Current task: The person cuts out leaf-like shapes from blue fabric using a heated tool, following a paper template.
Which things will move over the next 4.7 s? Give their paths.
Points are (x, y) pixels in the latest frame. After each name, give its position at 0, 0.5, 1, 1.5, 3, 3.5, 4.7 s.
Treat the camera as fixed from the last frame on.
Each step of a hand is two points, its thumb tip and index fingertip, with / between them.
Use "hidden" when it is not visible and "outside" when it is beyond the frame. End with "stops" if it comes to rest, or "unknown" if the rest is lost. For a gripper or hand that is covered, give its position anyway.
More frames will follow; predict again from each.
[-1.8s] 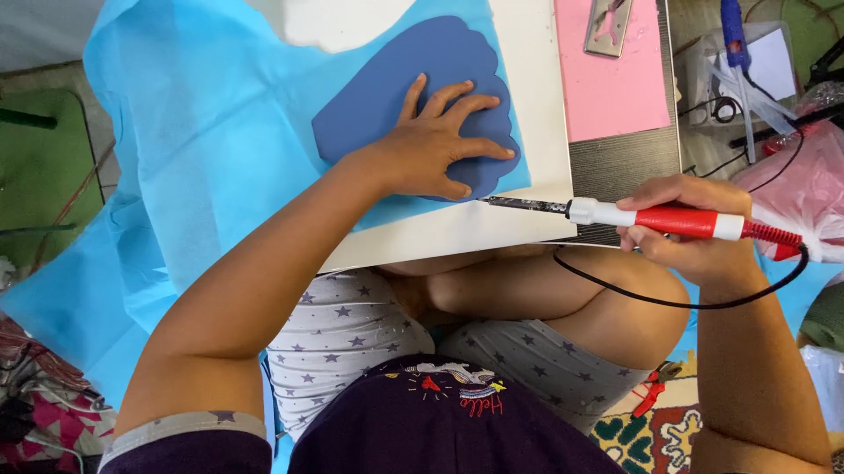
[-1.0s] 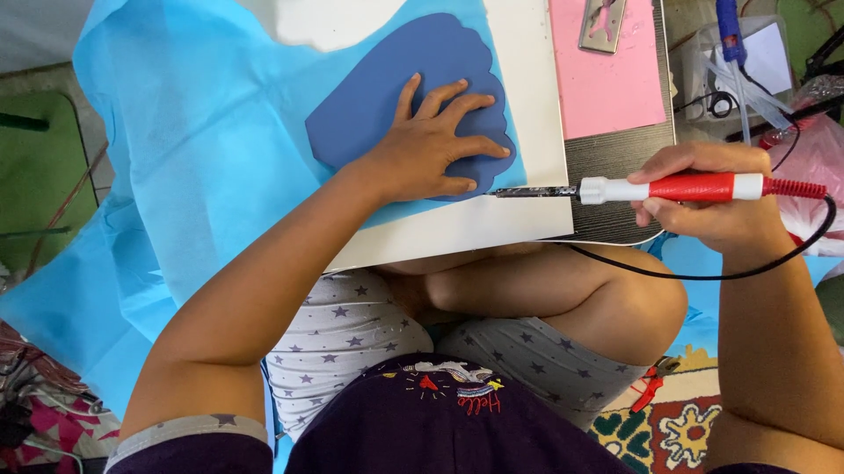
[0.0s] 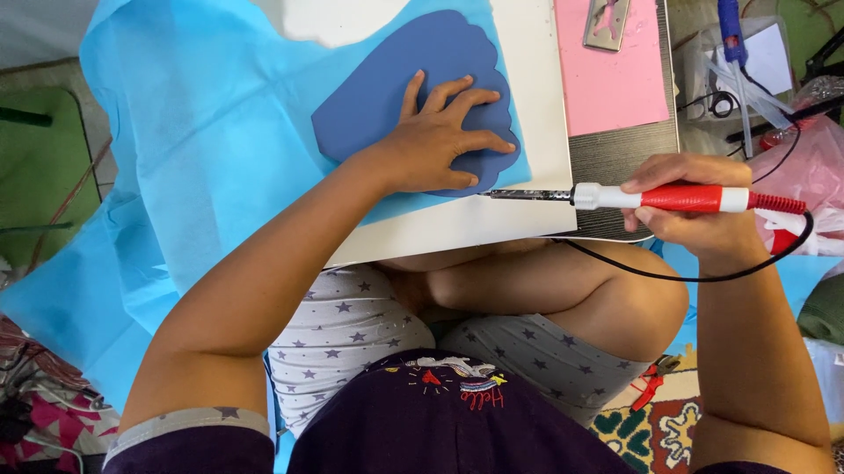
red and white soldering iron: (625, 198) (635, 194) (626, 197) (647, 193) (476, 293) (484, 289) (500, 285)
left hand: (468, 182)/(508, 156) (471, 184)/(508, 157) (471, 183)/(509, 156) (471, 185)/(509, 157) (402, 187)/(503, 138) (416, 185)/(503, 138) (422, 183)/(502, 140)
right hand: (633, 209)/(630, 191) (642, 208)/(639, 190) (630, 209)/(629, 192) (651, 208)/(649, 190) (480, 308)/(484, 294) (489, 304)/(492, 289) (504, 299)/(508, 284)

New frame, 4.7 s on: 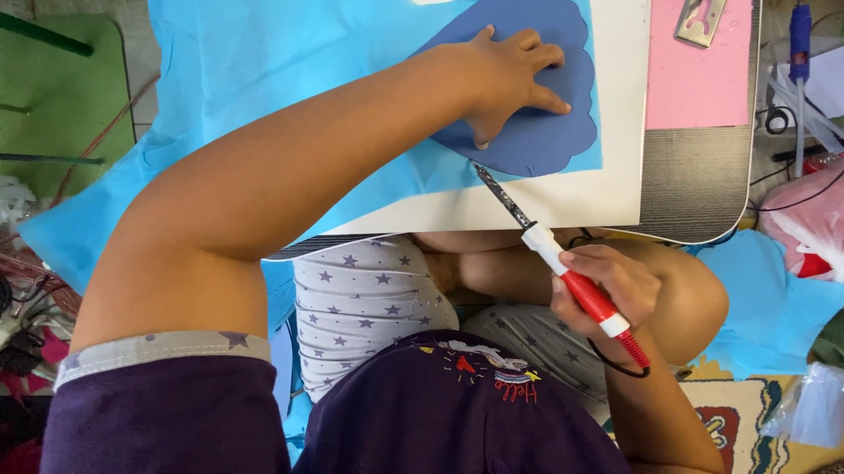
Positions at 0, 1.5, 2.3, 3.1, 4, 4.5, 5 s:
red and white soldering iron: (557, 258) (621, 249) (653, 244) (705, 250) (533, 241) (535, 233) (544, 238)
left hand: (476, 146)/(568, 109) (491, 155)/(570, 105) (502, 160)/(572, 103) (486, 110)/(567, 106) (448, 129)/(562, 103) stops
right hand: (559, 273)/(565, 258) (624, 254)/(631, 245) (656, 254)/(665, 241) (722, 264)/(721, 246) (538, 253)/(547, 239) (537, 247)/(544, 232) (545, 251)/(553, 236)

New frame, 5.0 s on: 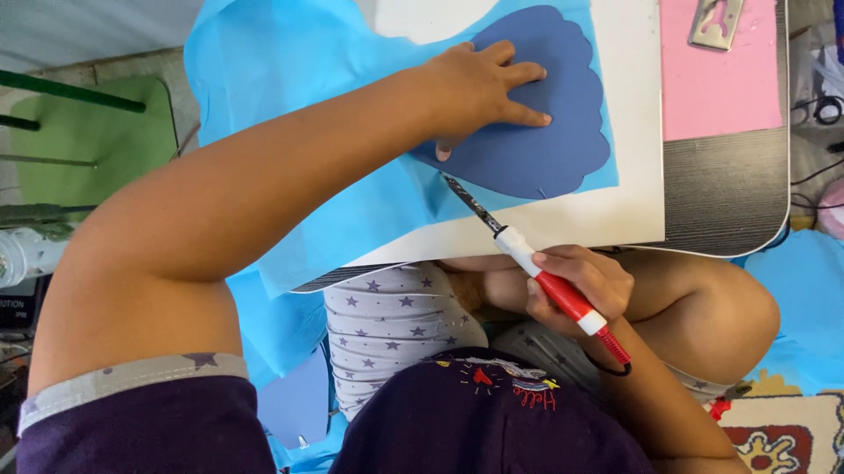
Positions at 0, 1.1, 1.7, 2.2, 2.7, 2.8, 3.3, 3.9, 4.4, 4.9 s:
red and white soldering iron: (530, 262) (558, 259) (579, 259) (592, 261) (602, 255) (587, 250) (582, 258) (620, 274) (550, 241) (526, 236)
left hand: (438, 158)/(546, 121) (459, 157)/(548, 116) (481, 163)/(548, 114) (478, 168)/(549, 113) (477, 169)/(549, 113) (476, 169)/(548, 113) (474, 171)/(547, 116) (436, 144)/(523, 110) (423, 138)/(520, 112) (441, 124)/(523, 117)
right hand: (532, 274)/(538, 259) (561, 271)/(566, 255) (581, 271)/(588, 256) (599, 273)/(605, 258) (609, 267)/(613, 252) (593, 261)/(599, 248) (591, 275)/(589, 258) (635, 290)/(632, 265) (556, 255)/(562, 238) (530, 244)/(535, 231)

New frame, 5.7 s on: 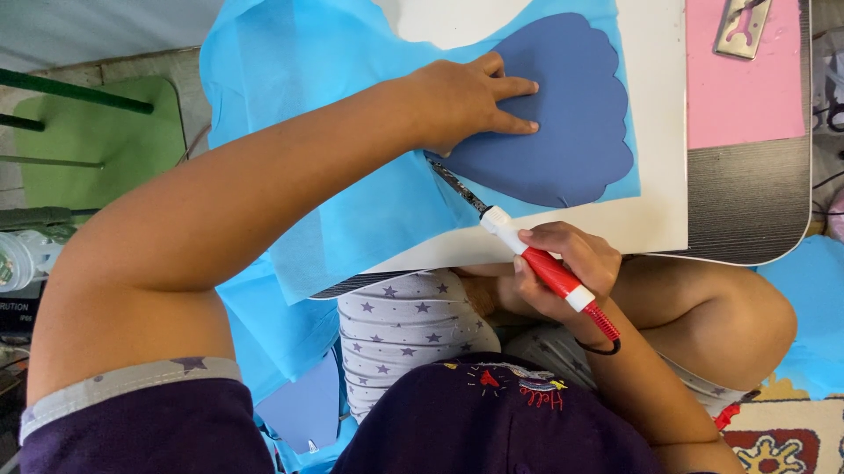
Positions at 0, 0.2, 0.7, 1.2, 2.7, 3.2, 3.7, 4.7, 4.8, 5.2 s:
red and white soldering iron: (517, 242) (533, 249) (548, 251) (583, 266) hidden hidden hidden outside outside outside
left hand: (446, 142)/(534, 127) (442, 146)/(533, 128) (441, 140)/(532, 124) (442, 136)/(531, 122) (459, 101)/(531, 100) (451, 130)/(518, 99) (490, 169)/(512, 50) (529, 140)/(498, 7) (531, 139)/(497, 8) (535, 134)/outside
right hand: (520, 256)/(525, 239) (536, 260)/(543, 246) (550, 264)/(558, 246) (586, 275)/(592, 261) outside unknown

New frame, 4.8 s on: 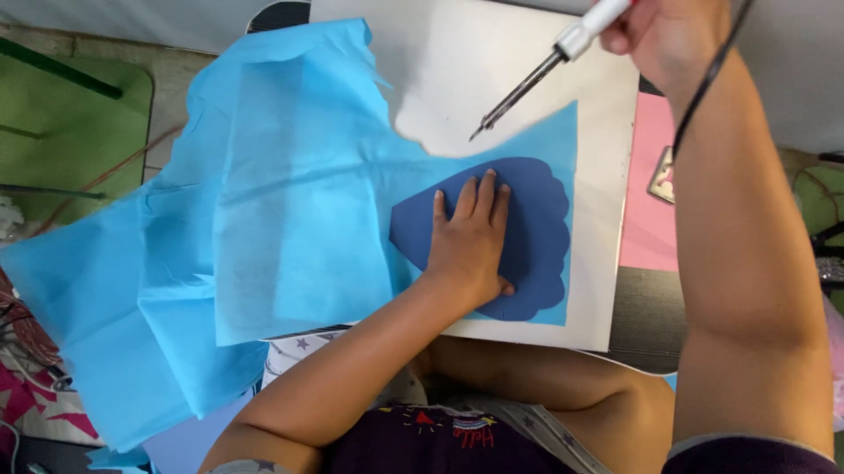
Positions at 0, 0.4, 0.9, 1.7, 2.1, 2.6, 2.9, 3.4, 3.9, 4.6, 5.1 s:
red and white soldering iron: (622, 24) (533, 37) (525, 48) (550, 51) (563, 54) (574, 47) (582, 51) (562, 49) (550, 57) (599, 61) (614, 61)

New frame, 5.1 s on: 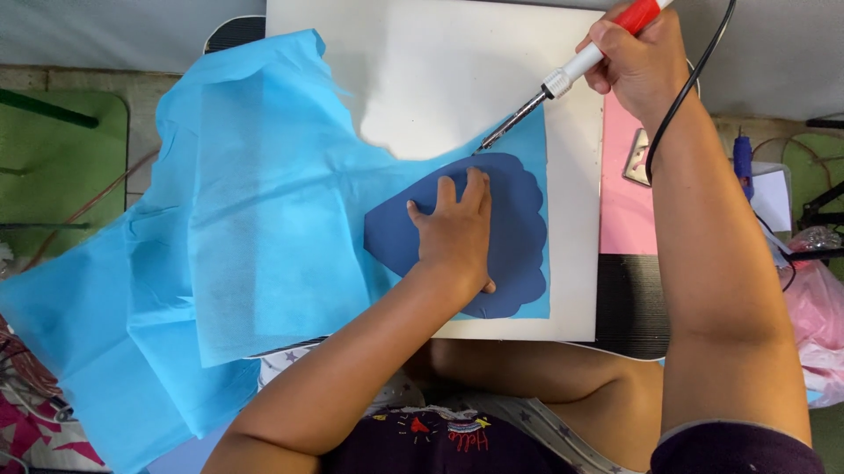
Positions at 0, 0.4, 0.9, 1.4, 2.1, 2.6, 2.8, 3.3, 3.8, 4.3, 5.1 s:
red and white soldering iron: (583, 61) (586, 61) (621, 77) (642, 95) (650, 165) (630, 190) (623, 181) (645, 90) (499, 40) (473, 59) (475, 68)
left hand: (492, 296)/(482, 181) (489, 296)/(492, 174) (491, 297)/(492, 172) (492, 299)/(499, 165) (491, 306)/(497, 175) (483, 308)/(488, 193) (490, 312)/(491, 188) (503, 292)/(471, 201) (524, 271)/(478, 192) (532, 262)/(485, 180) (531, 264)/(487, 180)
right hand: (596, 33)/(599, 53) (600, 31)/(595, 54) (637, 50)/(635, 71) (662, 70)/(653, 92) (668, 144)/(667, 155) (641, 176)/(641, 186) (634, 164)/(634, 177) (682, 54)/(683, 78) (506, 6)/(507, 31) (471, 22)/(472, 47) (473, 36)/(474, 57)

